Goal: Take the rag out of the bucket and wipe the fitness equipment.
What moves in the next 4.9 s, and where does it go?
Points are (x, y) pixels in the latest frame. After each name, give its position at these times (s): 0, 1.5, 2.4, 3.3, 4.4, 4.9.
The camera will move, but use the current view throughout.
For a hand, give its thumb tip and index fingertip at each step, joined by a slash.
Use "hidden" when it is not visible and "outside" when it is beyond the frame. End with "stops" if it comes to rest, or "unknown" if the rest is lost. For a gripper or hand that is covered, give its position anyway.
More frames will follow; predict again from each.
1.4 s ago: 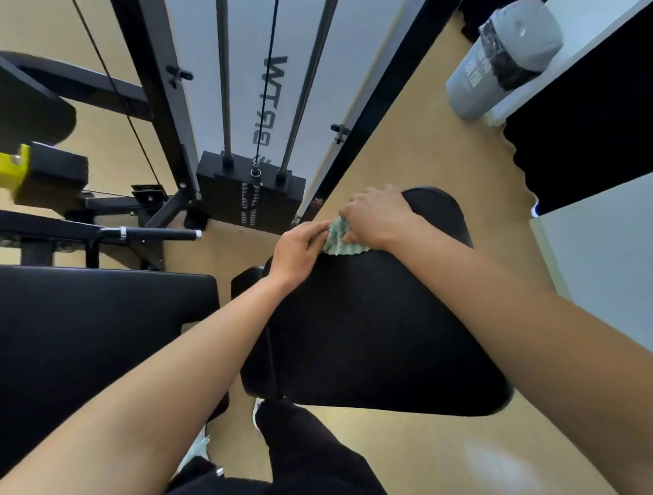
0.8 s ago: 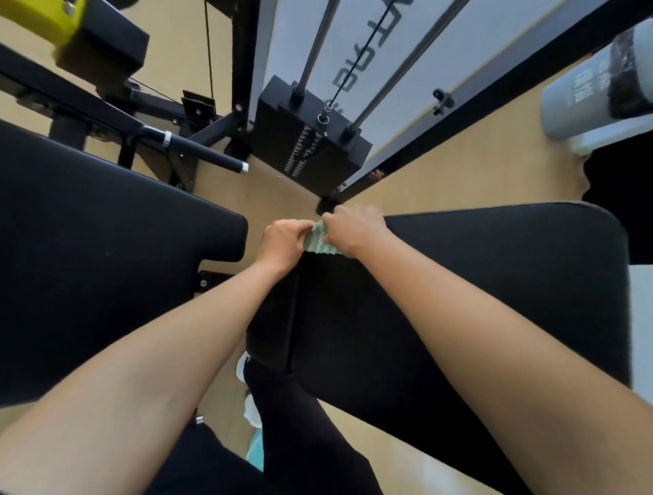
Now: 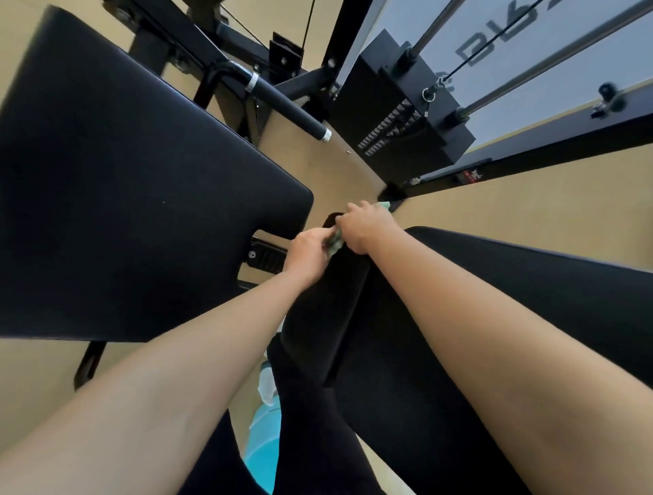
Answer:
green and white striped rag: (339, 237) (216, 255) (160, 223) (209, 193) (190, 133) (150, 128)
left hand: (332, 245)/(339, 232) (186, 253)/(180, 227) (150, 247)/(138, 208) (196, 210)/(196, 172) (175, 140)/(162, 97) (142, 156)/(102, 107)
right hand: (348, 236)/(343, 223) (272, 258)/(266, 247) (171, 245)/(164, 206) (205, 216)/(215, 182) (189, 148)/(195, 111) (153, 169)/(156, 123)

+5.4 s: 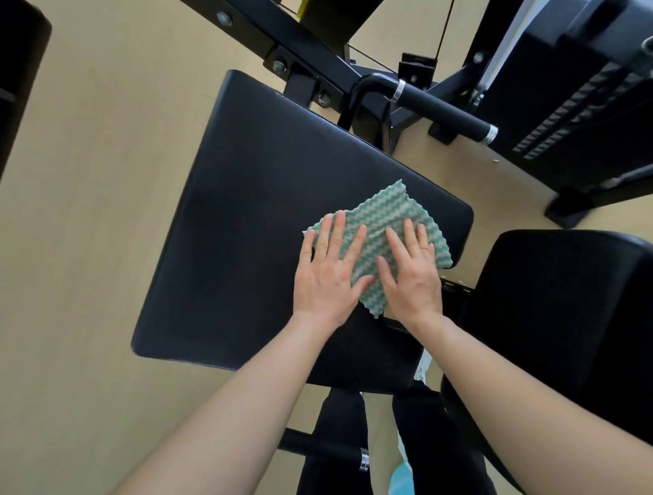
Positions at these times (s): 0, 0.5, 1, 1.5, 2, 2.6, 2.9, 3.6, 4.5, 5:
green and white striped rag: (381, 241) (306, 227) (332, 321) (334, 250) (351, 340) (333, 335) (241, 319) (250, 319) (261, 135) (384, 175)
left hand: (370, 274)/(355, 225) (302, 262)/(272, 200) (330, 356)/(316, 306) (334, 277)/(326, 236) (346, 376)/(351, 337) (328, 380)/(327, 337) (248, 349)/(216, 316) (258, 346)/(225, 318) (268, 151)/(236, 114) (388, 168)/(382, 145)
right hand: (379, 258)/(390, 228) (310, 236)/(298, 199) (342, 348)/(349, 305) (345, 279)/(355, 237) (350, 380)/(376, 344) (335, 382)/(346, 340) (261, 350)/(250, 308) (269, 346)/(262, 310) (279, 163)/(277, 116) (387, 188)/(411, 160)

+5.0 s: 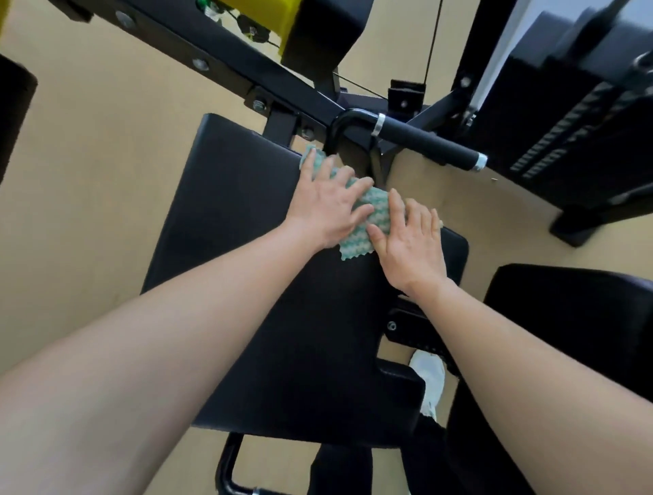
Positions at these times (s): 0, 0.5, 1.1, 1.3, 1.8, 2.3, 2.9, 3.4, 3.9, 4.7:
green and white striped rag: (369, 209) (436, 251) (349, 203) (298, 178) (230, 177) (209, 182) (190, 230) (164, 345) (160, 380) (229, 380)
left hand: (372, 203)/(366, 178) (436, 252)/(453, 215) (350, 198)/(339, 164) (295, 186)/(275, 143) (269, 187)/(234, 147) (237, 179)/(179, 165) (217, 221)/(159, 212) (215, 331)/(135, 331) (204, 375)/(126, 383) (211, 421)/(209, 388)
right hand: (373, 224)/(397, 193) (417, 269)/(462, 255) (356, 223)/(375, 180) (310, 217)/(310, 169) (286, 242)/(305, 179) (287, 242)/(307, 178) (250, 349)/(252, 283) (251, 349)/(254, 282) (252, 349)/(260, 290) (241, 425)/(237, 379)

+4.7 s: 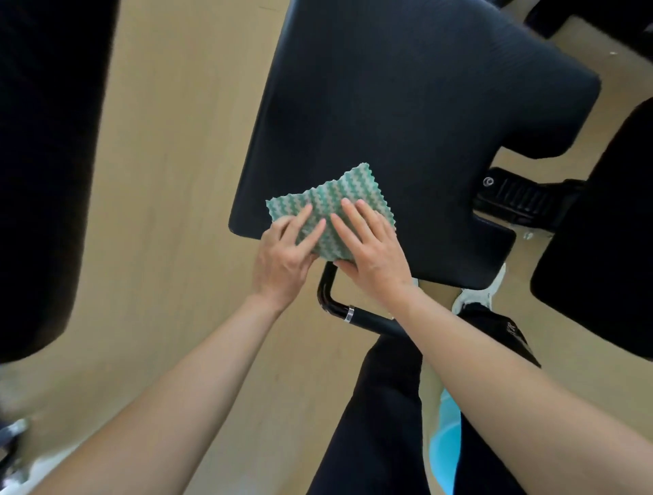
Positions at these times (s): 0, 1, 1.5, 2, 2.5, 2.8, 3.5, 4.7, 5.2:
green and white striped rag: (332, 214) (423, 228) (443, 232) (430, 104) (474, 91) (411, 56) (423, 26) (414, 176) (421, 229)
left hand: (315, 248)/(315, 220) (372, 221)/(372, 190) (382, 218)/(389, 191) (371, 200)/(360, 162) (370, 198)/(361, 160) (367, 195)/(360, 158) (395, 134)/(363, 68) (334, 211)/(307, 177) (336, 233)/(330, 199)
right hand: (340, 255)/(341, 211) (402, 243)/(430, 211) (400, 233)/(428, 199) (387, 123)/(404, 75) (433, 100)/(469, 57) (370, 89)/(374, 33) (380, 38)/outside (379, 191)/(403, 153) (383, 272)/(402, 222)

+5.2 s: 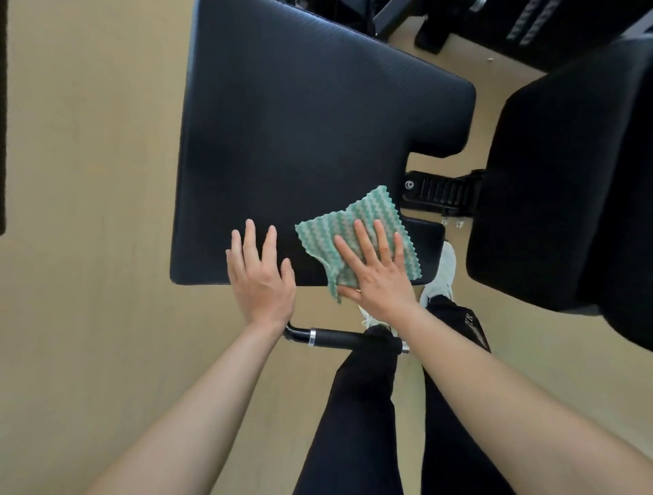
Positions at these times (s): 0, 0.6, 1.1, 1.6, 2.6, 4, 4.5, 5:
green and white striped rag: (360, 240) (399, 263) (336, 331) outside outside outside outside hidden
left hand: (281, 261)/(267, 230) (299, 268)/(291, 238) (316, 317)/(326, 281) (244, 489)/outside outside outside unknown
right hand: (336, 288)/(341, 237) (369, 281)/(419, 265) (348, 333)/(337, 329) outside outside unknown

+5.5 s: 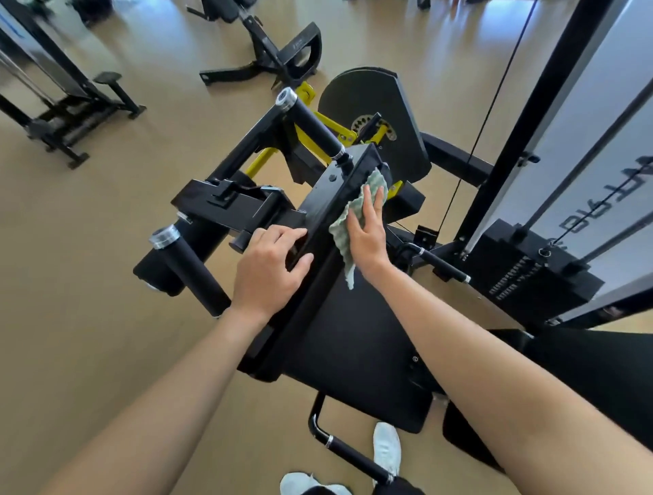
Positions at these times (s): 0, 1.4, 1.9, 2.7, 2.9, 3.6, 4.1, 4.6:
green and white striped rag: (357, 219) (352, 230) (286, 341) (273, 363) (284, 355) (299, 329) (350, 236) (356, 234)
left hand: (307, 254)/(300, 233) (308, 251)/(299, 235) (307, 253)/(299, 235) (298, 258)/(300, 232) (298, 259)/(300, 232) (297, 261)/(298, 233) stops
right hand: (346, 209)/(364, 183) (341, 216)/(373, 195) (274, 328)/(316, 298) (252, 373)/(293, 340) (257, 380)/(301, 326) (283, 327)/(309, 295) (345, 216)/(370, 200) (346, 201)/(386, 197)

